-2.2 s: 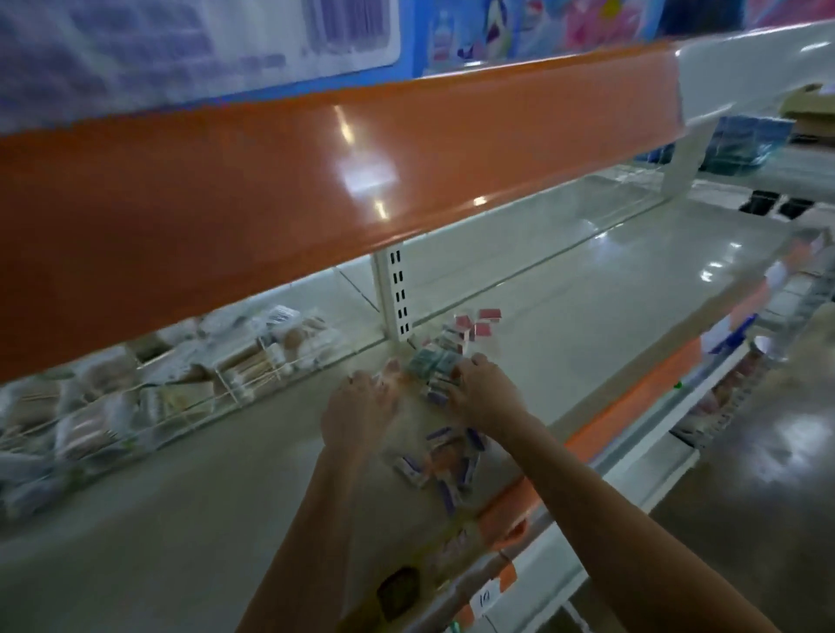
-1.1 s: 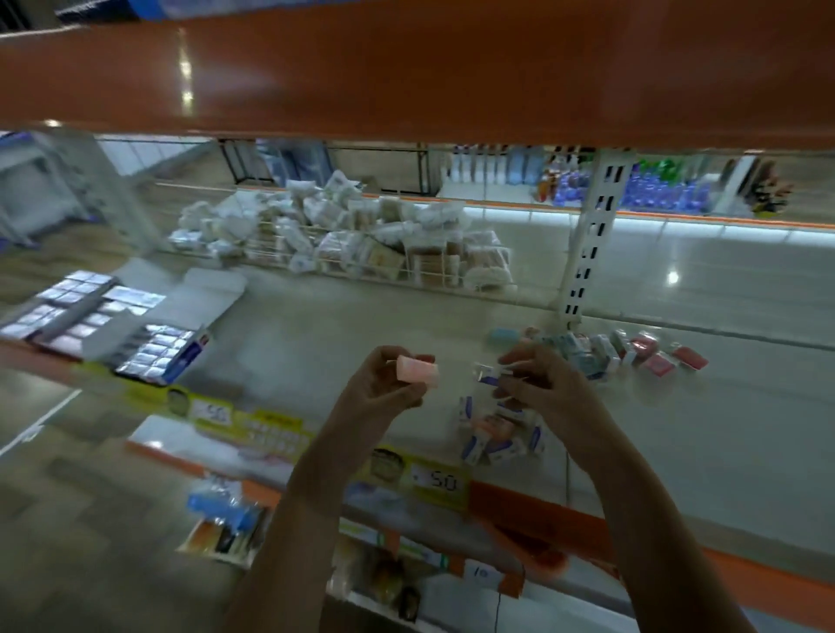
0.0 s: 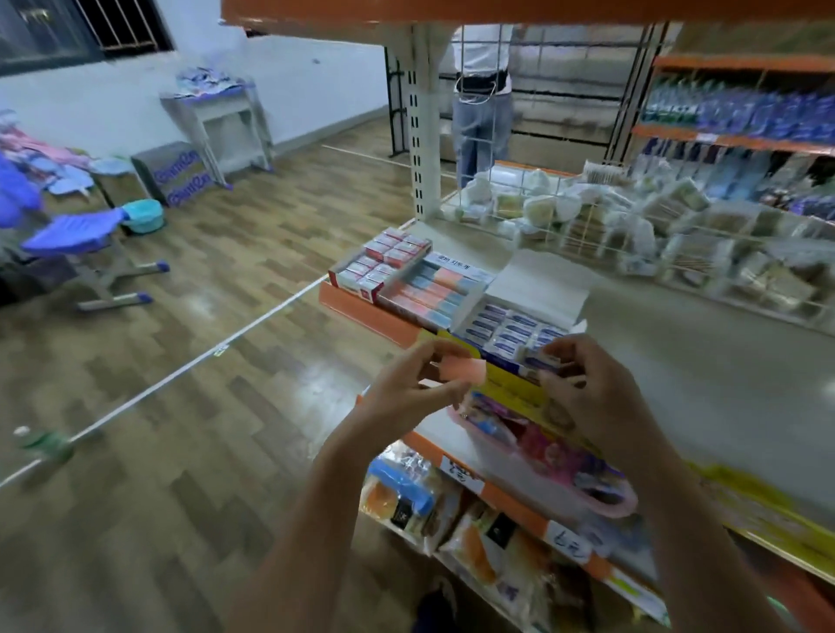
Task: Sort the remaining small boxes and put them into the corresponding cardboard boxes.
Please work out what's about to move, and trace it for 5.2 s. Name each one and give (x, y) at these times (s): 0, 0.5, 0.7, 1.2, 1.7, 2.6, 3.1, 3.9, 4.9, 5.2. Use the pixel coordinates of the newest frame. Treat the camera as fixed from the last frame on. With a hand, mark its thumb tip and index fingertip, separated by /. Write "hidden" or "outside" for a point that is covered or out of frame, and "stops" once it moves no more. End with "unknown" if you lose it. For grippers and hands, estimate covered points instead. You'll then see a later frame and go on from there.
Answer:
pink eraser: (462, 371) (434, 278) (431, 273) (426, 267) (433, 270) hidden hidden hidden hidden hidden
blue and white boxed eraser: (544, 362) (502, 300) (497, 303) (490, 296) (483, 294) hidden hidden hidden hidden hidden
blue and white boxed eraser: hidden hidden hidden hidden hidden hidden hidden outside (710, 403) (515, 360)
blue and white boxed eraser: hidden hidden hidden hidden hidden hidden hidden outside (805, 415) (594, 362)
left hand: (467, 383)/(472, 353) (438, 290)/(441, 264) (435, 283)/(440, 263) (427, 268)/(436, 256) (432, 270)/(443, 258) outside outside outside (686, 403)/(682, 385) (497, 360)/(502, 349)
right hand: (538, 369)/(540, 355) (506, 298)/(504, 289) (499, 303)/(500, 294) (486, 287)/(496, 278) (465, 287)/(478, 278) outside outside outside (809, 419)/(792, 384) (604, 370)/(595, 347)

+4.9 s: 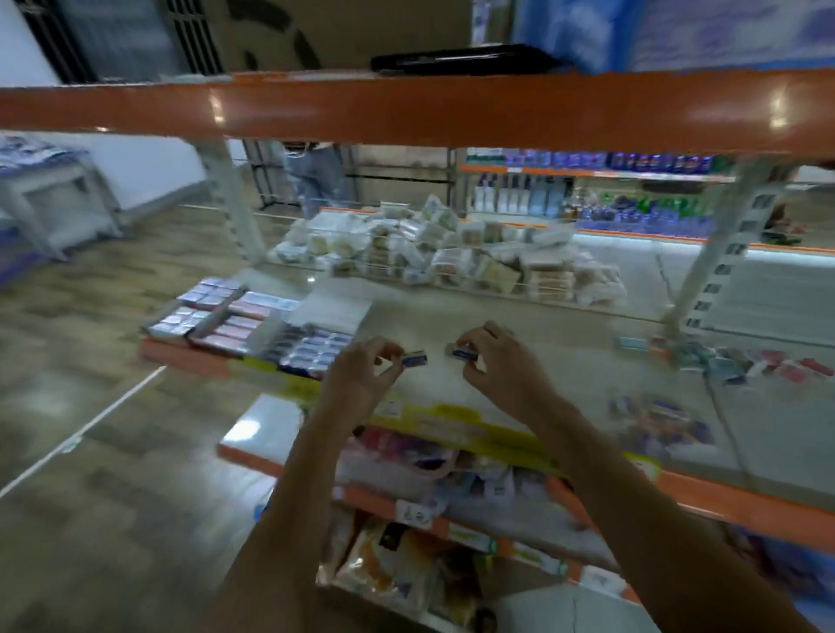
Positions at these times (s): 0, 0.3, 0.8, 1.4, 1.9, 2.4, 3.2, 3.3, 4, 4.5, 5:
blue and white boxed eraser: (412, 360) (290, 363) (266, 319) (293, 322) (300, 325) stops
blue and white boxed eraser: (462, 354) (346, 350) (327, 328) stops
light blue eraser: hidden hidden hidden hidden hidden hidden hidden hidden hidden (708, 351) (577, 360)
blue and white boxed eraser: hidden hidden hidden hidden hidden hidden hidden hidden (735, 432) (766, 420) (626, 379)
left hand: (399, 364)/(400, 353) (275, 366)/(279, 357) (249, 320)/(254, 313) (284, 317)/(294, 312) (289, 324)/(296, 316) (345, 328)/(357, 323) (655, 407)/(646, 394) (665, 387)/(665, 374) (682, 356)/(696, 336) (714, 367)/(721, 345) (574, 370)/(570, 349)
right hand: (466, 356)/(459, 337) (352, 355)/(347, 340) (326, 327)/(328, 321) (323, 322)/(324, 318) (332, 334)/(333, 326) (376, 356)/(386, 341) (697, 465)/(713, 439) (702, 449)/(720, 423) (727, 419)/(735, 418) (747, 409)/(741, 394) (611, 380)/(601, 361)

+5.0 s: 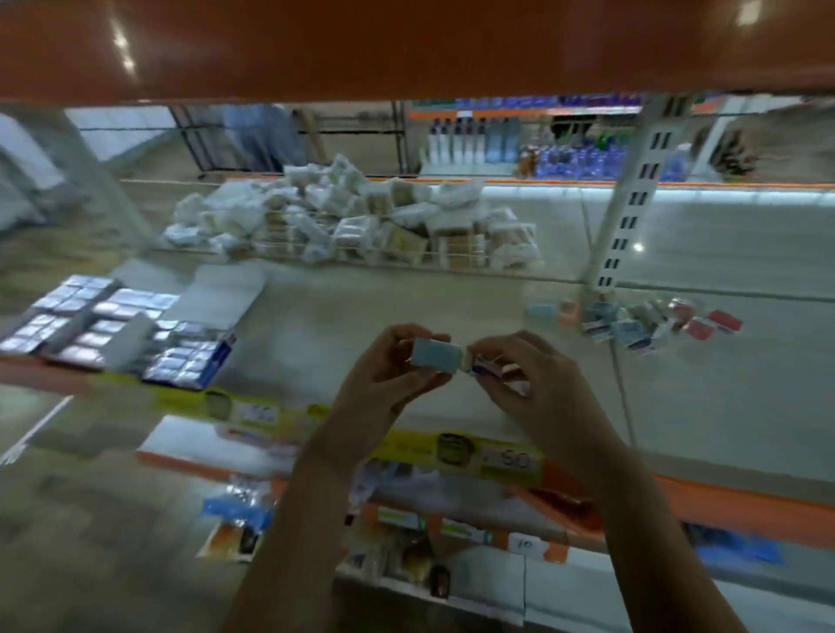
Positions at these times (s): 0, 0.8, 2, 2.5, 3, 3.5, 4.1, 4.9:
light blue eraser: (436, 355) (73, 396) (121, 299) (110, 292) (139, 306) (144, 310) (161, 313) (160, 316)
blue and white boxed eraser: (493, 371) (113, 396) (205, 324) (203, 321) (202, 323) (204, 325) (201, 319) (208, 328)
left hand: (431, 368)/(430, 342) (55, 404)/(68, 379) (132, 310)/(122, 289) (122, 304)/(109, 281) (147, 316)/(141, 298) (149, 316)/(151, 301) (163, 319)/(173, 304) (163, 322)/(172, 307)
right hand: (478, 373)/(466, 352) (132, 401)/(113, 388) (218, 322)/(216, 317) (217, 320)/(215, 316) (212, 323)/(215, 317) (217, 325)/(218, 318) (219, 318)/(215, 309) (216, 325)/(223, 323)

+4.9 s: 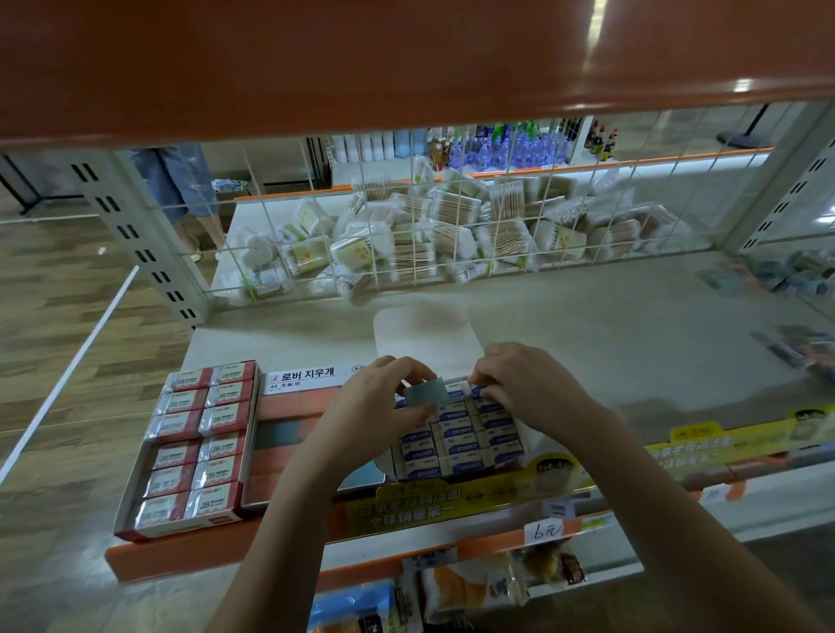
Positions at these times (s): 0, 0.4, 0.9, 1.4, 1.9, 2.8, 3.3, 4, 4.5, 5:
light blue eraser: (425, 393) (330, 380) (356, 396) stops
blue and white boxed eraser: hidden hidden hidden hidden hidden hidden (806, 348) (806, 343) (627, 467) (439, 444)
blue and white boxed eraser: hidden hidden hidden hidden hidden (800, 326) outside outside (690, 420) (485, 404)
left hand: (434, 399)/(439, 375) (337, 390)/(343, 359) (362, 418)/(362, 390) (358, 383)/(364, 360) (776, 361)/(755, 337) (777, 342)/(777, 335) (817, 344)/(790, 348) (806, 353)/(800, 336) (626, 493)/(622, 455) (437, 469)/(433, 440)
right hand: (473, 382)/(467, 378) (456, 370)/(450, 354) (362, 403)/(374, 398) (409, 395)/(414, 383) (783, 396)/(774, 358) (813, 332)/(794, 325) outside/(828, 316) outside (681, 442)/(693, 415) (480, 409)/(472, 392)

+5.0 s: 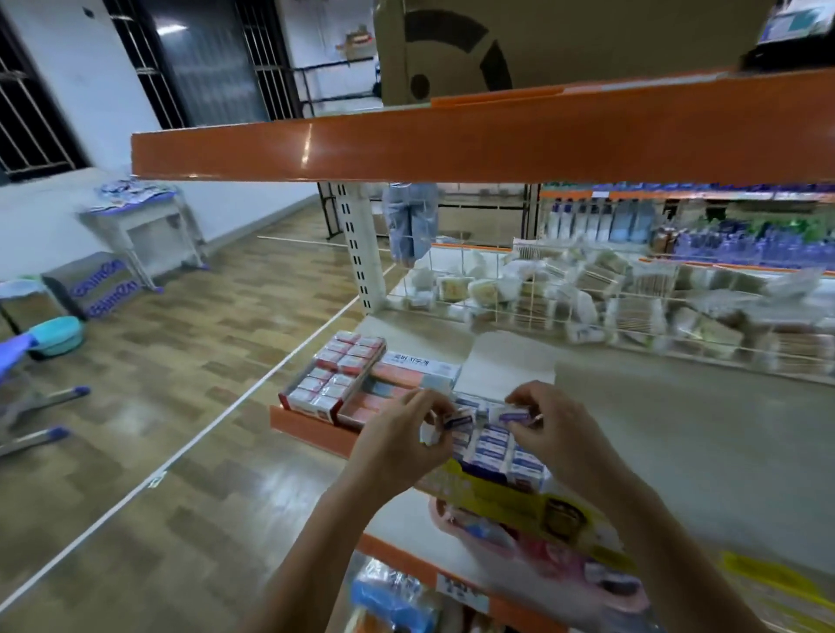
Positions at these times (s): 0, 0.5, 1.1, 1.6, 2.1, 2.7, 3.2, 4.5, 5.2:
blue and white boxed eraser: (458, 420) (451, 387) (477, 394) (535, 426) hidden hidden hidden hidden hidden
blue and white boxed eraser: (513, 416) (496, 422) (527, 430) hidden hidden hidden hidden hidden hidden
left hand: (449, 436)/(454, 415) (443, 396)/(447, 382) (485, 404)/(486, 386) (532, 426)/(542, 409) (549, 409)/(549, 410) outside outside outside outside
right hand: (508, 419)/(505, 402) (486, 419)/(492, 408) (538, 425)/(553, 404) (556, 442)/(571, 447) (575, 443)/(586, 453) outside outside outside outside

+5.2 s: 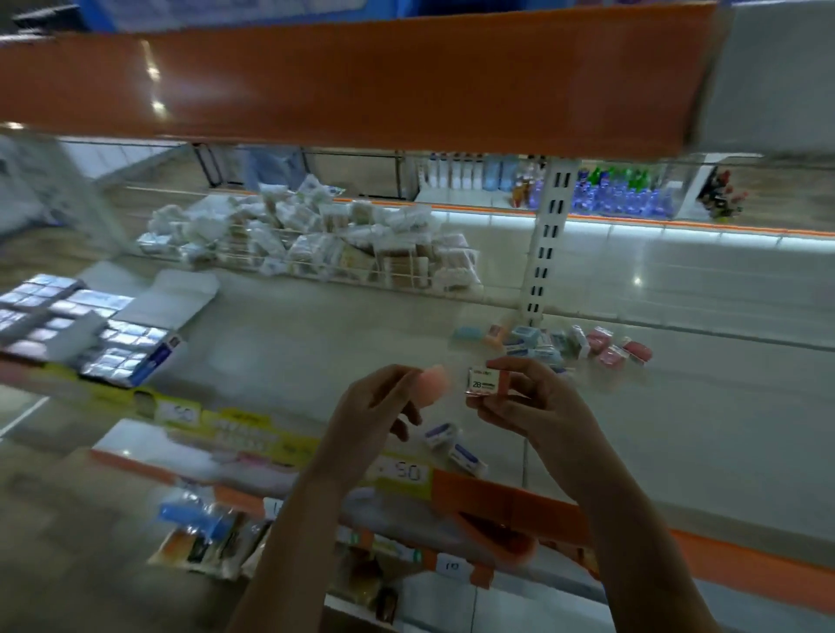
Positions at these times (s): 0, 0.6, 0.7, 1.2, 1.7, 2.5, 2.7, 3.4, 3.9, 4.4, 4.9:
pink eraser: (429, 385) (61, 417) (5, 422) outside outside outside (5, 294) (65, 313) (71, 321) (61, 316) (58, 320)
red and white boxed eraser: (487, 381) (134, 403) (89, 404) outside outside (25, 307) hidden hidden hidden hidden hidden
left hand: (416, 375)/(432, 381) (63, 439)/(55, 404) (6, 438)/(2, 401) outside outside outside (5, 298)/(28, 289) (66, 315)/(87, 301) (71, 320)/(92, 307) (66, 309)/(91, 304) (175, 379)/(211, 359)
right hand: (488, 403)/(485, 369) (135, 427)/(125, 395) (87, 428)/(81, 396) outside outside (20, 303)/(32, 289) (61, 307)/(74, 296) (98, 319)/(111, 316) (98, 319)/(109, 317) (78, 310)/(100, 309) (198, 392)/(231, 371)

